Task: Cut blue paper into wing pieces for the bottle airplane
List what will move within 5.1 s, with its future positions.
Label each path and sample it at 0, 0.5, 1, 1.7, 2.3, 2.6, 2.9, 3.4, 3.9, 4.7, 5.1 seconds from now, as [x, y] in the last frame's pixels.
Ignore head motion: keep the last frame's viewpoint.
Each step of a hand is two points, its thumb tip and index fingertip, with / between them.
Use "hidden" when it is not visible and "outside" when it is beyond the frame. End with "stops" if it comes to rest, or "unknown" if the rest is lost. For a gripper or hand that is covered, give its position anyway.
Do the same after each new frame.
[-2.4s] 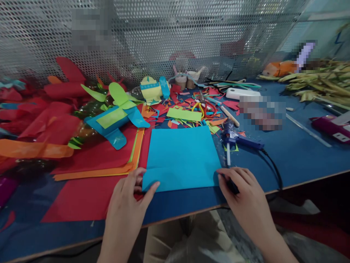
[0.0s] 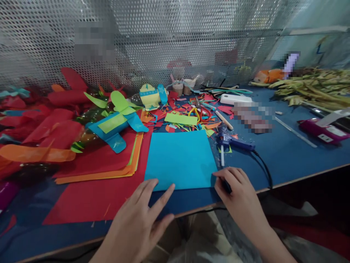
blue paper sheet: [180, 160] [182, 160] [182, 160] [181, 160] [181, 160] [179, 159] [180, 159] [180, 160] [180, 161] [170, 153] [165, 124]
left hand: [164, 210]/[172, 184] [175, 227]/[174, 188] [175, 226]/[174, 188] [173, 219]/[174, 186] [174, 217]/[175, 186] [170, 212]/[174, 185] [161, 216]/[163, 188] [141, 211]/[145, 193] [150, 195]/[145, 173] [130, 178]/[112, 144] [132, 115]/[131, 113]
right hand: [220, 177]/[214, 178] [181, 214]/[173, 201] [185, 208]/[177, 192] [218, 201]/[208, 189] [198, 202]/[189, 193] [195, 196]/[187, 192] [195, 196]/[186, 191] [196, 197]/[188, 193] [196, 196]/[188, 186] [193, 170]/[187, 163] [203, 97]/[197, 97]

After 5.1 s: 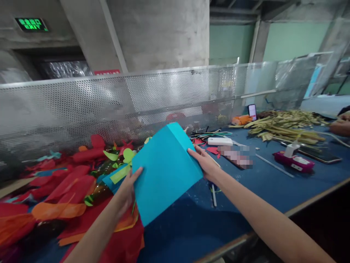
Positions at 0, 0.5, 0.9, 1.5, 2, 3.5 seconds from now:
blue paper sheet: [165, 171] [165, 182] [161, 177] [174, 178] [162, 171] [162, 156]
left hand: [142, 167]/[141, 164] [143, 174]/[140, 167] unknown
right hand: [188, 151]/[186, 149] [183, 163]/[184, 162] [184, 164]/[187, 160] [190, 160]/[192, 159] [184, 170]/[186, 163] [187, 160]/[186, 154]

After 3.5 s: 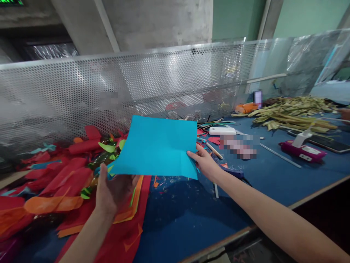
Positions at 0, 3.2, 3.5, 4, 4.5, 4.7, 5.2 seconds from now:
blue paper sheet: [159, 148] [153, 163] [147, 157] [113, 155] [102, 155] [107, 158] [116, 161]
scissors with yellow and red handles: hidden hidden [197, 133] [161, 174] [155, 188] stops
left hand: [110, 159]/[129, 156] [154, 178]/[156, 169] [159, 180]/[158, 170] [136, 166]/[133, 157] [134, 161]/[132, 155] [139, 163]/[137, 159] [143, 165]/[139, 165]

